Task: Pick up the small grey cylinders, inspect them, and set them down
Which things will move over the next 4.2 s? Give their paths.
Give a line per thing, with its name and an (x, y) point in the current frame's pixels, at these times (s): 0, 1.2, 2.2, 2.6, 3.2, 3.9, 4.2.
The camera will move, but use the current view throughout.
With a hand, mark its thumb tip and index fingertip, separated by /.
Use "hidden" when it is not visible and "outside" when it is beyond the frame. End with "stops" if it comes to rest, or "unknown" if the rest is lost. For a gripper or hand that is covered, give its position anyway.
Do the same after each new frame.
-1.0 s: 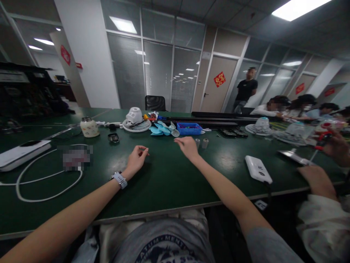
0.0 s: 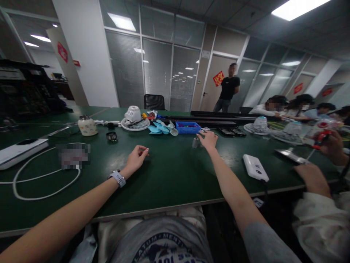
small grey metal cylinder: hidden (161, 154) (183, 135) (204, 142) stops
left hand: (149, 149)/(146, 149) (162, 152)/(158, 145) (151, 152)/(148, 149) (151, 151)/(148, 150) (144, 146)/(141, 148) stops
right hand: (199, 134)/(200, 132) (157, 164)/(158, 144) (181, 134)/(181, 136) (202, 142)/(205, 140) (152, 160)/(152, 154) (206, 136)/(206, 137) (206, 136)/(207, 136)

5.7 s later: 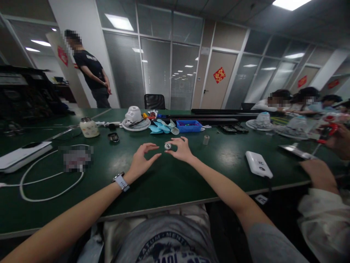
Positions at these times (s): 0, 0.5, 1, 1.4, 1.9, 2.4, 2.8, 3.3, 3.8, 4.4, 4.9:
small grey metal cylinder: (168, 146) (161, 155) (169, 149) (170, 143) (194, 135) (194, 139) stops
left hand: (160, 154)/(155, 145) (161, 155)/(157, 151) (156, 161)/(153, 153) (154, 154)/(149, 149) (151, 149)/(148, 150) (148, 148)/(146, 148) (143, 146)/(141, 147) (144, 146)/(142, 148) stops
right hand: (166, 152)/(165, 144) (158, 162)/(157, 154) (167, 155)/(164, 147) (170, 139)/(168, 143) (191, 134)/(192, 135) (192, 138)/(195, 134) (149, 163)/(145, 159) (170, 144)/(166, 141) (193, 133)/(191, 131) stops

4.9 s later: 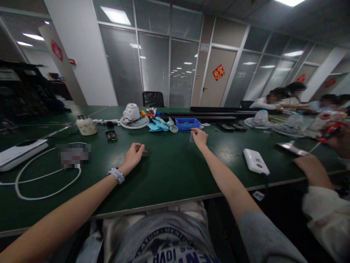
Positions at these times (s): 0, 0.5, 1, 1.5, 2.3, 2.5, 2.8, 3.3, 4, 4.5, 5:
small grey metal cylinder: hidden (205, 136) (182, 130) (157, 151) (160, 149) (162, 147) (165, 146) (204, 128) (204, 137) stops
left hand: (145, 145)/(142, 146) (145, 146)/(143, 146) (152, 147)/(148, 143) (159, 151)/(155, 141) (152, 150)/(143, 146) (155, 157)/(149, 151) (150, 147)/(147, 147) (148, 144)/(147, 146) (145, 142)/(143, 143) stops
right hand: (192, 132)/(191, 129) (200, 138)/(203, 131) (182, 130)/(183, 124) (156, 160)/(154, 139) (159, 156)/(160, 136) (160, 153)/(163, 135) (167, 140)/(166, 144) (202, 129)/(208, 124) (169, 142)/(166, 135) (153, 157)/(148, 156) (205, 130)/(204, 128)

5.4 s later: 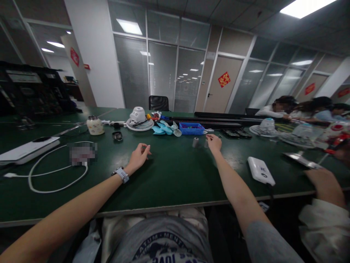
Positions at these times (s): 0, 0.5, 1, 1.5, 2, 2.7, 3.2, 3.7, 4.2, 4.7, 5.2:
small grey metal cylinder: (195, 142) (195, 142) (191, 141) (167, 151) stops
left hand: (151, 146)/(149, 148) (151, 147)/(149, 148) (152, 148)/(150, 149) (154, 150)/(152, 150) (155, 152)/(153, 150) (163, 161)/(167, 148) (163, 160)/(168, 150) (157, 154)/(159, 148) (155, 157)/(156, 154) (147, 157)/(154, 149) unknown
right hand: (208, 136)/(207, 136) (194, 139)/(199, 137) (187, 143)/(189, 141) (162, 156)/(164, 150) (163, 158)/(164, 152) stops

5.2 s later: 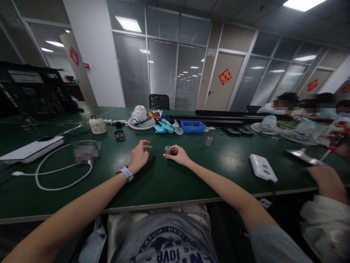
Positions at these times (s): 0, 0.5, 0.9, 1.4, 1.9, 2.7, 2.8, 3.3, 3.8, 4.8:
small grey metal cylinder: (168, 150) (172, 145) (178, 148) (177, 147) (174, 148) (172, 147) (172, 147) (173, 146) (175, 143) (175, 142)
right hand: (165, 156)/(169, 150) (172, 144)/(170, 145) (179, 143)/(173, 145) (178, 142)/(171, 145) (177, 144)/(169, 145) (174, 143)/(169, 146) (174, 143)/(169, 147) (175, 142)/(170, 146) (172, 147)/(177, 138) (174, 148)/(178, 135)

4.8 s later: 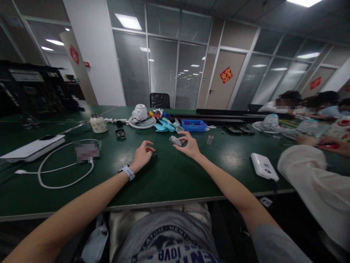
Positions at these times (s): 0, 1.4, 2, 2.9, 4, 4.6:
small grey metal cylinder: (176, 141) (174, 147) (173, 147) (200, 138) (203, 140) (203, 140)
right hand: (175, 147)/(178, 134) (172, 153)/(175, 141) (172, 154)/(175, 141) (196, 140)/(197, 134) (160, 160)/(156, 153) (173, 145)/(173, 137)

